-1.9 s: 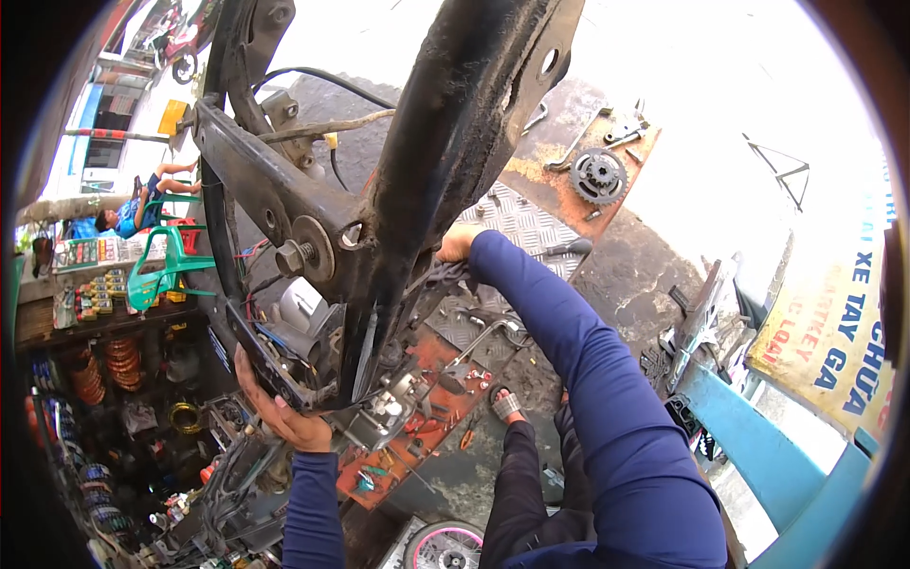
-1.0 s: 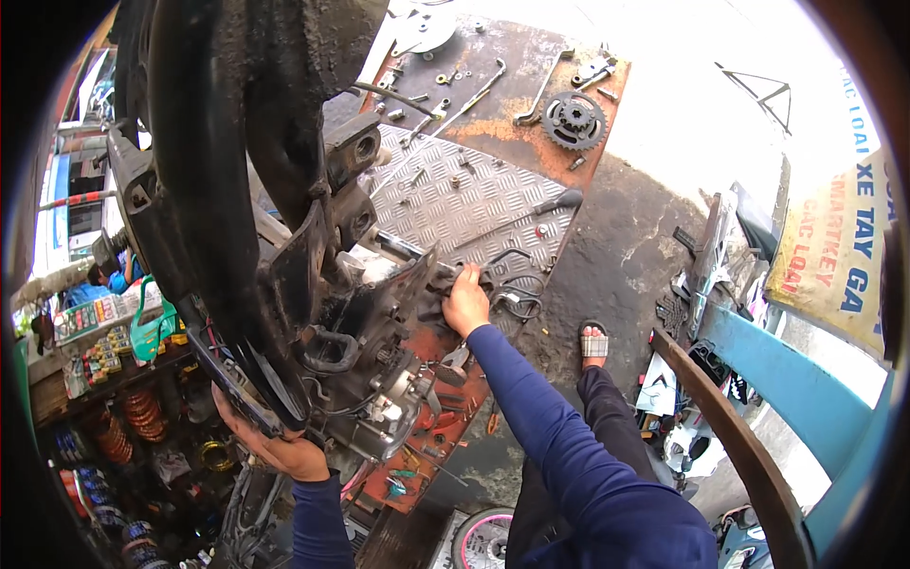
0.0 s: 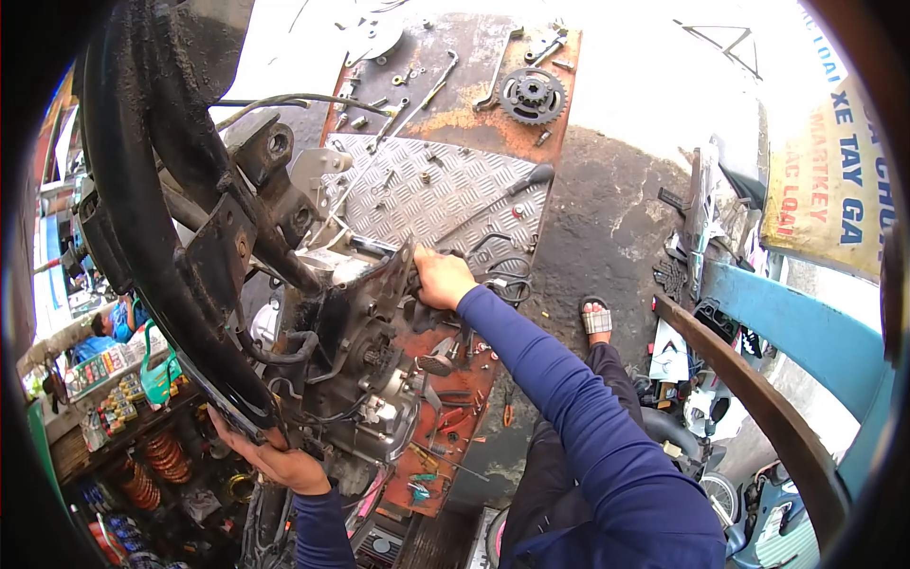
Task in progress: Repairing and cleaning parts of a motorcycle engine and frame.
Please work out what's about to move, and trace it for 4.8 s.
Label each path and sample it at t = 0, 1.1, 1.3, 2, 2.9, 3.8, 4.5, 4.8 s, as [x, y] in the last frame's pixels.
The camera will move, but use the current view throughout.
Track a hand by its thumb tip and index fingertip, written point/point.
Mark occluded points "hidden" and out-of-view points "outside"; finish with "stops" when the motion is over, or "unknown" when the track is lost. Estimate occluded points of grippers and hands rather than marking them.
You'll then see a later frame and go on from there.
dark grey rag: [434, 276] [422, 282] [474, 235] [405, 281] [410, 272] [634, 354] [510, 551] outside
left hand: [253, 428]/[215, 412] [249, 450]/[225, 436] [256, 445]/[231, 429] [257, 425]/[230, 424] [259, 418]/[221, 411] [457, 465]/[424, 452] [540, 541]/[516, 537] [549, 563]/[544, 561]
right hand: [426, 279]/[424, 252] [411, 256]/[418, 241] [424, 232]/[430, 219] [409, 287]/[431, 247] [414, 289]/[410, 266] [630, 341]/[634, 323] [497, 566]/[483, 558] outside

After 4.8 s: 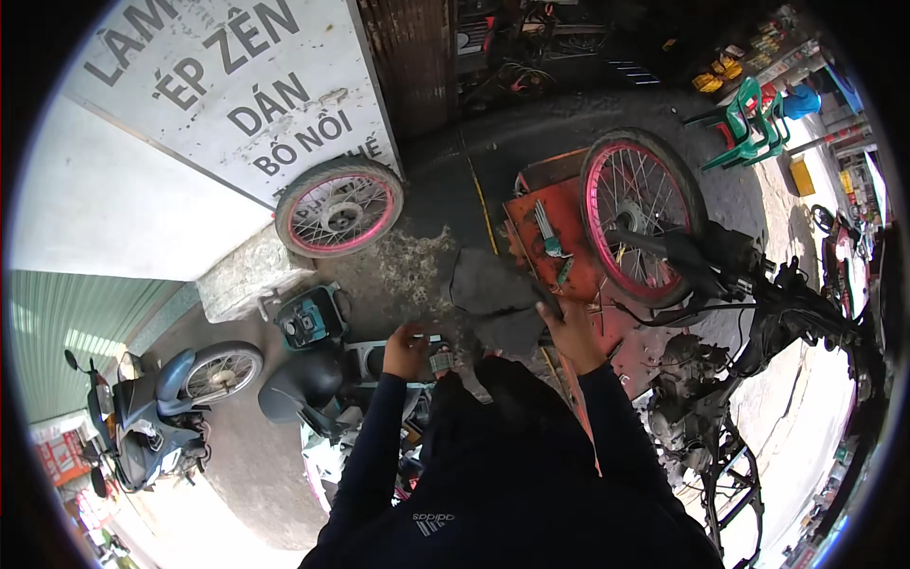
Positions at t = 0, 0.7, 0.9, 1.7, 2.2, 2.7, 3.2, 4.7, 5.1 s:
dark grey rag: [493, 302] [463, 229] [467, 170] [605, 72] [709, 125] [741, 198] [764, 299] [716, 292] [672, 311]
left hand: [429, 339]/[425, 324] [448, 229]/[446, 222] [453, 142]/[455, 133] [616, 42]/[617, 41] [706, 103]/[710, 108] [762, 202]/[759, 205] [780, 305]/[777, 306] [727, 409]/[727, 408] [725, 388]/[722, 392]
right hand: [540, 304]/[545, 297] [499, 188]/[506, 198] [514, 156]/[527, 165] [621, 96]/[625, 96] [723, 128]/[723, 130] [743, 203]/[735, 222] [771, 297]/[765, 312] [724, 301]/[720, 287] [709, 310]/[704, 297]

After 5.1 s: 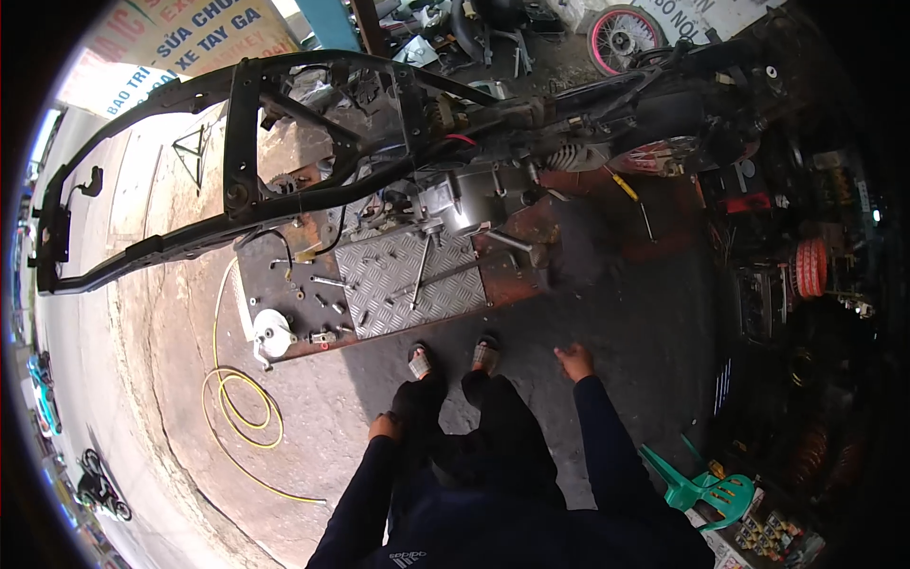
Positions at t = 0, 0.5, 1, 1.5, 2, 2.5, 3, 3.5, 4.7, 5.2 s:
left hand: [404, 415]/[395, 415] [417, 416]/[413, 411] [402, 323]/[398, 322] [405, 308]/[401, 307] [406, 311]/[401, 310] [407, 310]/[400, 306] [406, 309]/[398, 306] [406, 309]/[399, 307] [401, 228]/[413, 229] [399, 226]/[415, 224]
right hand: [555, 349]/[568, 348] [529, 373]/[538, 374] [482, 305]/[493, 311] [495, 214]/[503, 210] [449, 139]/[454, 132] [477, 163]/[483, 158] [505, 175]/[507, 172] [484, 205]/[475, 199] [416, 233]/[421, 219] [398, 227]/[396, 211]

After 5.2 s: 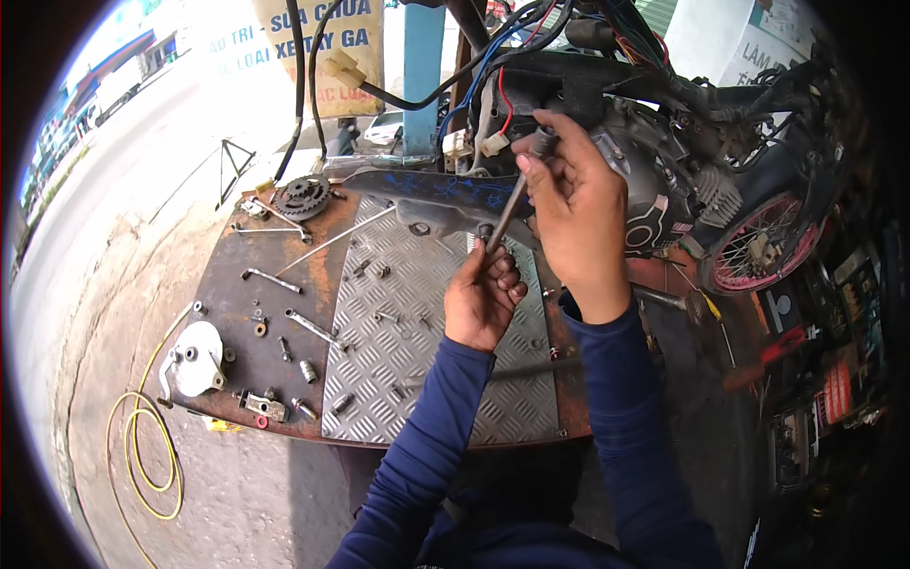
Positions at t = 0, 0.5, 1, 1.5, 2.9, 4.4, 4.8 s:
L-shaped socket wrench: [512, 202] [426, 246] [477, 309] [482, 306] [478, 293] [487, 287] [491, 324]
footrest bracket with brake pedal: [472, 196] [472, 196] [472, 196] [472, 196] [491, 203] [460, 206] [429, 193]
left hand: [477, 240]/[501, 247] [468, 320]/[470, 307] [475, 372]/[459, 350] [476, 359]/[468, 350] [630, 331]/[656, 307] [710, 294]/[725, 281] [699, 298]/[712, 284]
right hand: [523, 161]/[531, 128] [424, 252]/[429, 248] [484, 271]/[468, 280] [492, 304]/[470, 308] [505, 304]/[462, 283] [519, 328]/[473, 309] [465, 361]/[475, 331]

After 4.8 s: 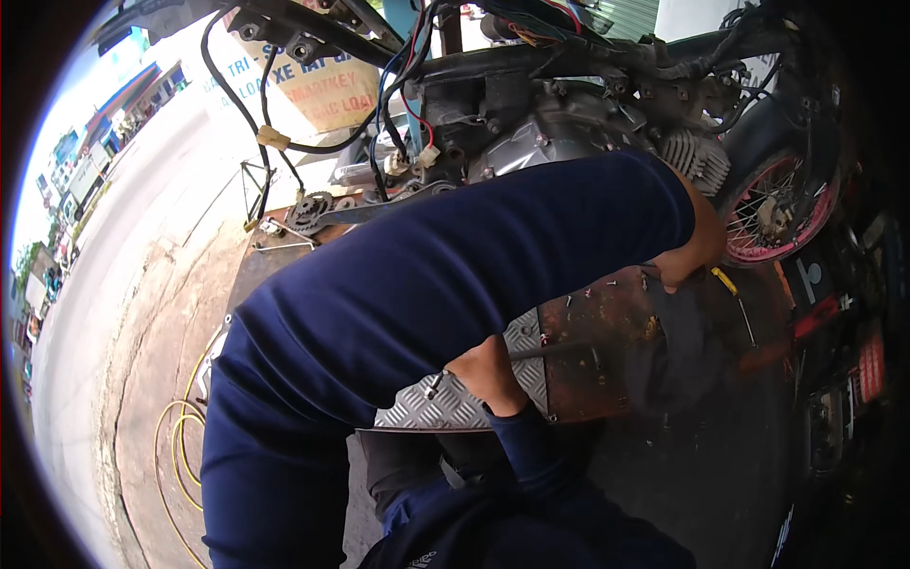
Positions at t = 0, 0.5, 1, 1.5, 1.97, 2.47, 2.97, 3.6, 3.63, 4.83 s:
L-shaped socket wrench: [448, 321] [450, 367] [443, 367] [437, 367] [486, 358] [488, 360] [508, 344] hidden hidden [451, 303]
footrest bracket with brake pedal: [387, 209] [394, 212] [401, 216] [409, 219] [420, 238] [401, 226] [407, 219] [413, 211] [411, 212] [431, 213]
left hand: [667, 281]/[689, 263] [668, 287]/[698, 269] [663, 285]/[686, 266] [662, 301]/[686, 272] [672, 313]/[699, 282] [678, 310]/[705, 285] [669, 291]/[697, 269] [666, 300]/[695, 273] [665, 304]/[693, 275] [463, 375]/[449, 356]
right hand: [435, 355]/[448, 326] [450, 304]/[435, 311] [443, 294]/[439, 308] [458, 290]/[439, 294] [491, 303]/[463, 309] [493, 322]/[488, 331] [480, 327]/[481, 325] [450, 344]/[444, 330] [459, 348]/[454, 332] [465, 304]/[439, 300]

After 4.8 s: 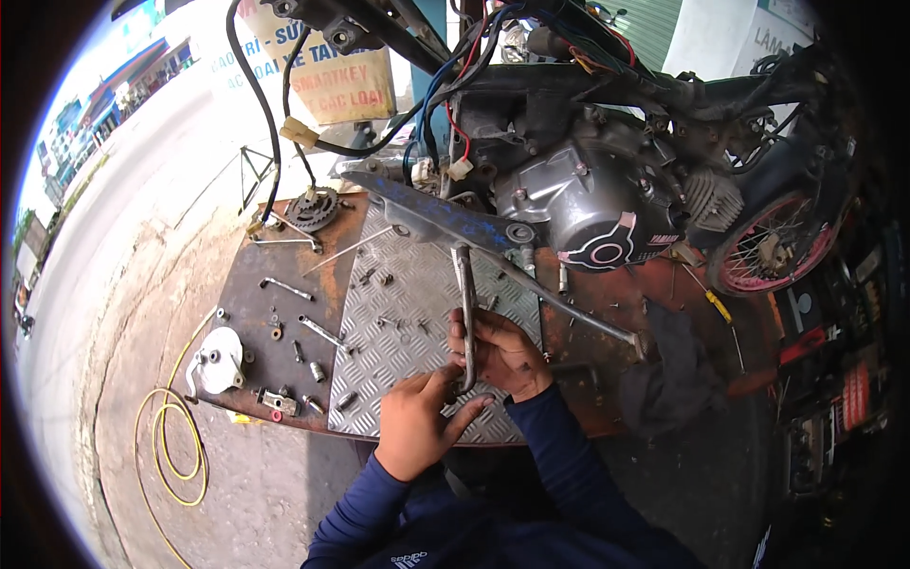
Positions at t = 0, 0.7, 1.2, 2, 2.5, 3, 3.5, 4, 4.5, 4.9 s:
left hand: [475, 392]/[462, 373] [443, 362]/[489, 371] [425, 361]/[459, 352] [438, 366]/[456, 363] [438, 359]/[478, 382] [438, 363]/[446, 346] [455, 408]/[481, 376] [429, 386]/[455, 339] [462, 396]/[455, 383] [444, 388]/[468, 388]
right hand: [479, 320]/[453, 314] [473, 316]/[452, 317] [455, 302]/[443, 305] [458, 299]/[447, 297] [465, 293]/[447, 284] [470, 290]/[448, 283] [476, 297]/[457, 290] [467, 294]/[444, 289] [469, 295]/[452, 296] [464, 292]/[447, 288]

